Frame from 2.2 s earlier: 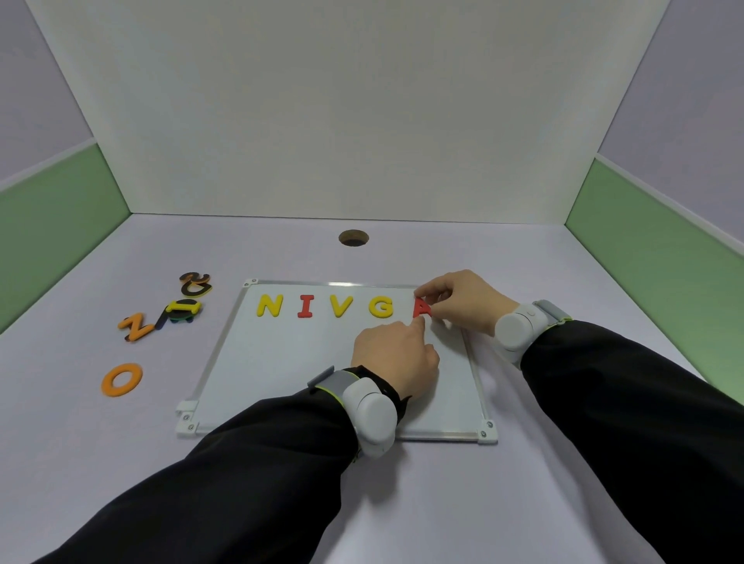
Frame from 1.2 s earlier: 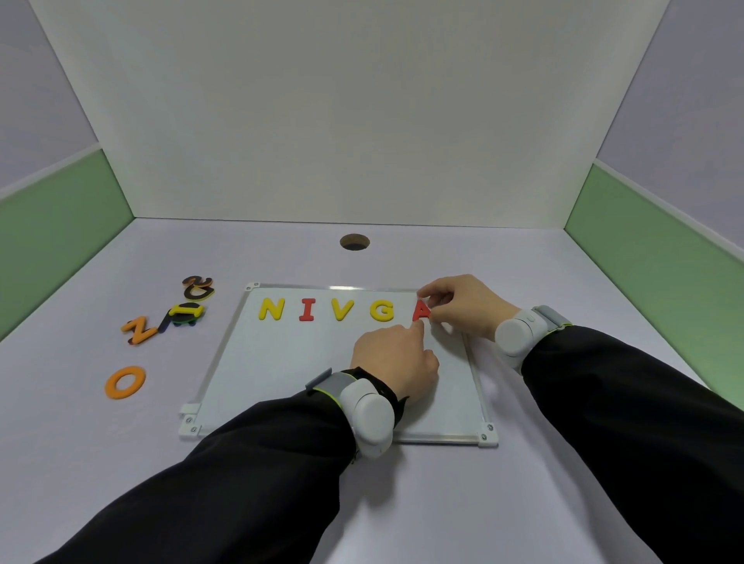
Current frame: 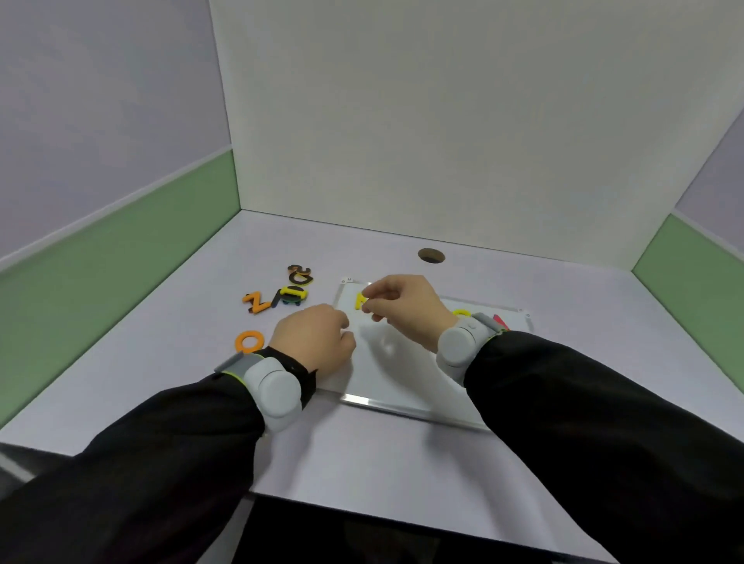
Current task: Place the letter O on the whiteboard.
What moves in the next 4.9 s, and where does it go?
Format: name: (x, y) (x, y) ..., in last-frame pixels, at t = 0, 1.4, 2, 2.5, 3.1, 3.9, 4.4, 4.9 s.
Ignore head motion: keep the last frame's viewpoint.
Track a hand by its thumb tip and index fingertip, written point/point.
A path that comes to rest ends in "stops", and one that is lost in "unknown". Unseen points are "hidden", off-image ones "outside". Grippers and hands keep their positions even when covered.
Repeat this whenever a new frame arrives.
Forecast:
orange letter O: (250, 342) (305, 321) (366, 326) (358, 328) (359, 332) stops
left hand: (348, 324)/(347, 313) (296, 317)/(307, 312) (355, 316)/(361, 313) (351, 314)/(355, 312) (355, 330)/(354, 315) (357, 335)/(353, 321) stops
right hand: (370, 306)/(368, 298) (319, 312)/(319, 311) (375, 327)/(380, 325) (362, 327)/(371, 328) (367, 344)/(365, 330) (363, 344)/(362, 331) stops

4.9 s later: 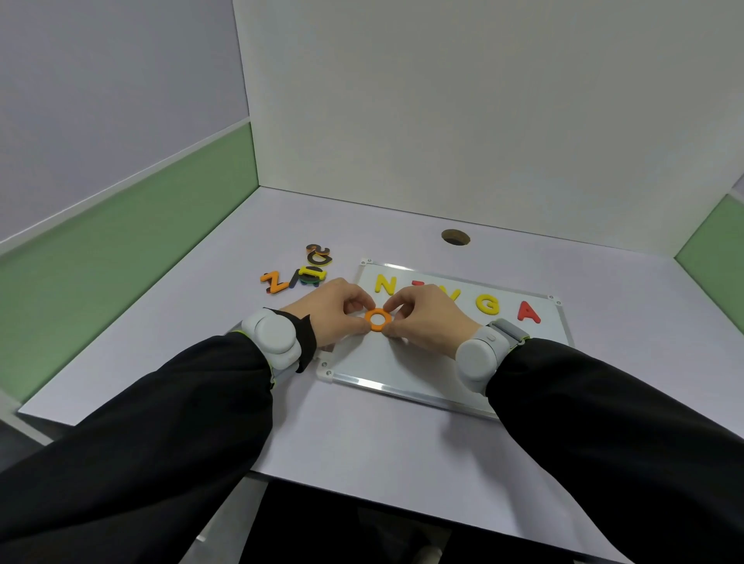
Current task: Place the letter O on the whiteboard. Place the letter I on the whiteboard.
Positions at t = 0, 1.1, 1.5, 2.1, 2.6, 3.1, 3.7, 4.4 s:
yellow letter I: (312, 273) (312, 273) (308, 273) (308, 281) (346, 257) (409, 295) (419, 325) (417, 323)
left hand: (377, 318)/(375, 303) (308, 272)/(310, 254) (313, 275)/(314, 265) (314, 280)/(310, 280) (339, 264)/(346, 255) (405, 306)/(402, 302) (410, 325)/(416, 327) (408, 349)/(413, 312)
right hand: (379, 326)/(383, 314) (333, 276)/(326, 268) (325, 277)/(322, 266) (331, 280)/(322, 269) (362, 249)/(359, 250) (420, 285)/(415, 285) (427, 310)/(421, 308) (423, 308)/(417, 308)

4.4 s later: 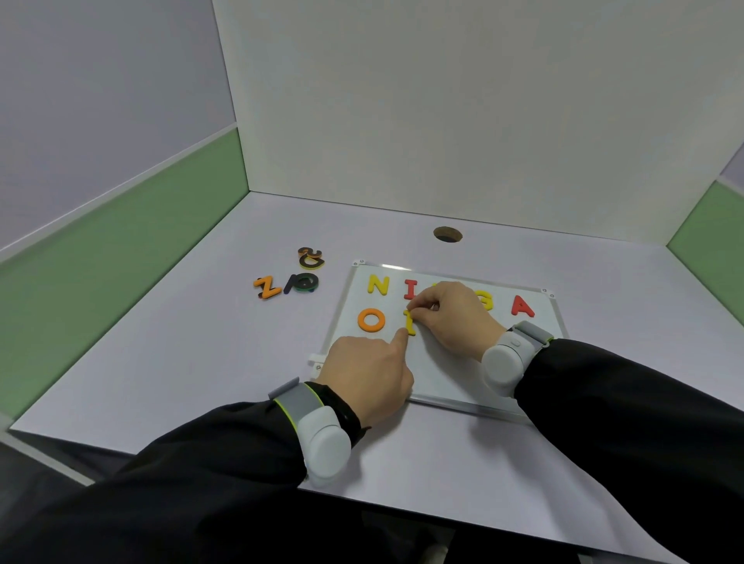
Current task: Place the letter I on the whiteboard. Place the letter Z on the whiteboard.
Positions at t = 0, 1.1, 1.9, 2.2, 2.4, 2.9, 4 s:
left hand: (401, 348)/(405, 311) (403, 347)/(401, 314) (402, 347)/(400, 310) (380, 327)/(373, 318) (341, 305)/(334, 297) (274, 283)/(256, 274) (275, 289)/(272, 266)
right hand: (415, 306)/(410, 306) (411, 306)/(407, 307) (413, 306)/(408, 304) (408, 286)/(397, 287) (375, 281)/(364, 280) (303, 283)/(288, 279) (281, 275)/(283, 267)

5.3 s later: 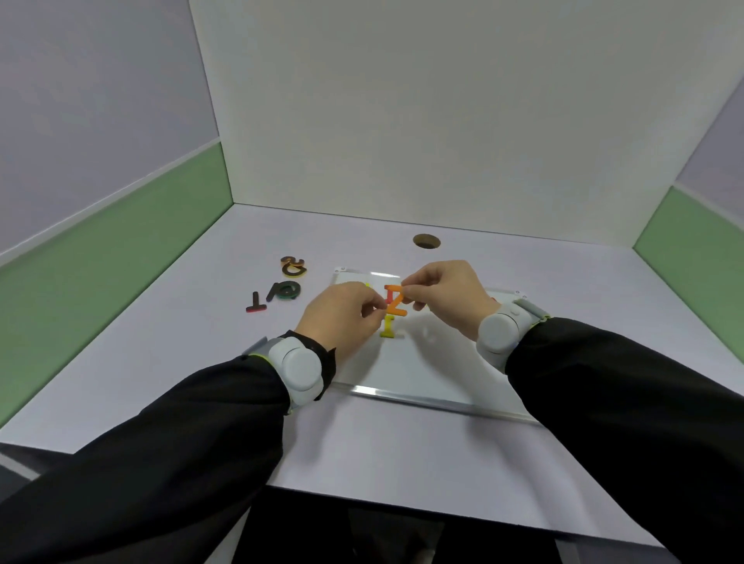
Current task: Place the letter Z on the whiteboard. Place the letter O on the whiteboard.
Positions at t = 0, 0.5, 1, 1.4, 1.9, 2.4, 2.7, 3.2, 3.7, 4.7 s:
orange letter Z: (395, 300) (432, 328) (426, 329) stops
left hand: (383, 306)/(387, 303) (422, 349)/(416, 345) (420, 357)/(419, 326) (415, 354)/(414, 317) (416, 353)/(413, 317) (417, 353)/(413, 316) (417, 353)/(413, 317) (414, 355)/(407, 333) (368, 335)/(361, 335) (289, 284)/(275, 286)
right hand: (407, 292)/(408, 292) (441, 318)/(438, 319) (430, 316)/(428, 318) (425, 313)/(425, 316) (426, 312)/(424, 314) (426, 313)/(424, 315) (425, 313)/(424, 315) (435, 301)/(427, 303) (406, 285)/(396, 289) (303, 291)/(293, 279)

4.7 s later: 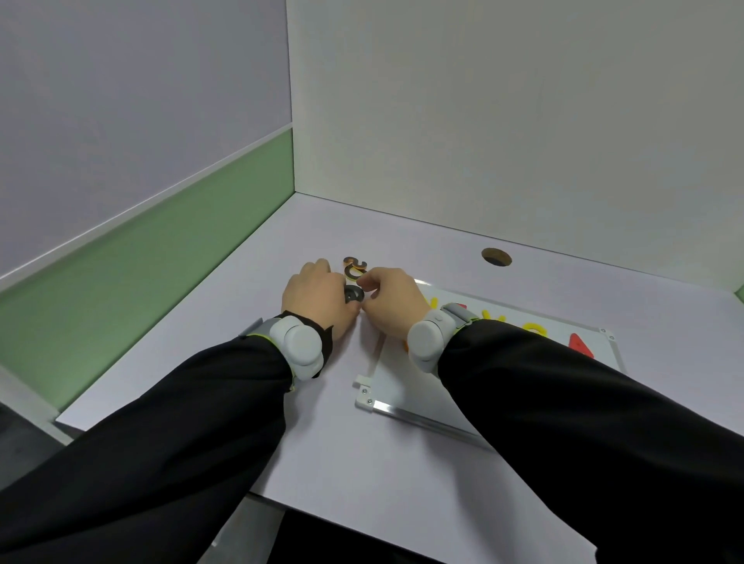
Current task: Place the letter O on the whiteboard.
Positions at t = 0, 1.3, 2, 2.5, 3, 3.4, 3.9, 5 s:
green letter O: (353, 293) (411, 288) (524, 337) (551, 368) (552, 373) (550, 372) (547, 373) (544, 376)
left hand: (356, 290)/(339, 290) (396, 275)/(399, 299) (506, 338)/(517, 333) (556, 399)/(556, 364) (559, 409)/(545, 387) (556, 407)/(542, 383) (552, 406)/(538, 377) (547, 409)/(531, 406)
right hand: (370, 300)/(359, 285) (425, 280)/(422, 277) (537, 331)/(534, 328) (558, 358)/(555, 354) (555, 362)/(550, 361) (551, 361)/(549, 360) (549, 362)/(548, 363) (565, 347)/(561, 349)

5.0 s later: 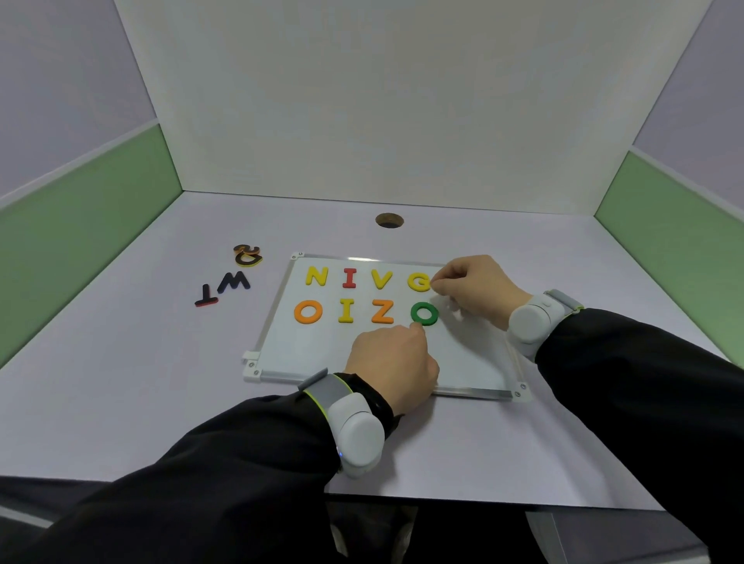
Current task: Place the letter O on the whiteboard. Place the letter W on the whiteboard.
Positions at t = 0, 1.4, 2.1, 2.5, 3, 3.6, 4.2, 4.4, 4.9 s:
blue letter W: (234, 281) (236, 280) (241, 272) (257, 260) (322, 259) (398, 283) (462, 311) (469, 320) (467, 318)
left hand: (420, 342)/(410, 344) (228, 277)/(226, 272) (229, 257)/(232, 275) (233, 255)/(240, 247) (308, 275)/(314, 259) (385, 299)/(388, 289) (433, 324)/(449, 318) (453, 332)/(464, 318) (471, 350)/(459, 330)
right hand: (438, 286)/(436, 289) (256, 281)/(247, 269) (253, 268)/(244, 267) (273, 251)/(272, 244) (337, 251)/(337, 245) (416, 277)/(416, 271) (480, 303)/(480, 301) (485, 310)/(486, 308) (482, 310)/(479, 304)

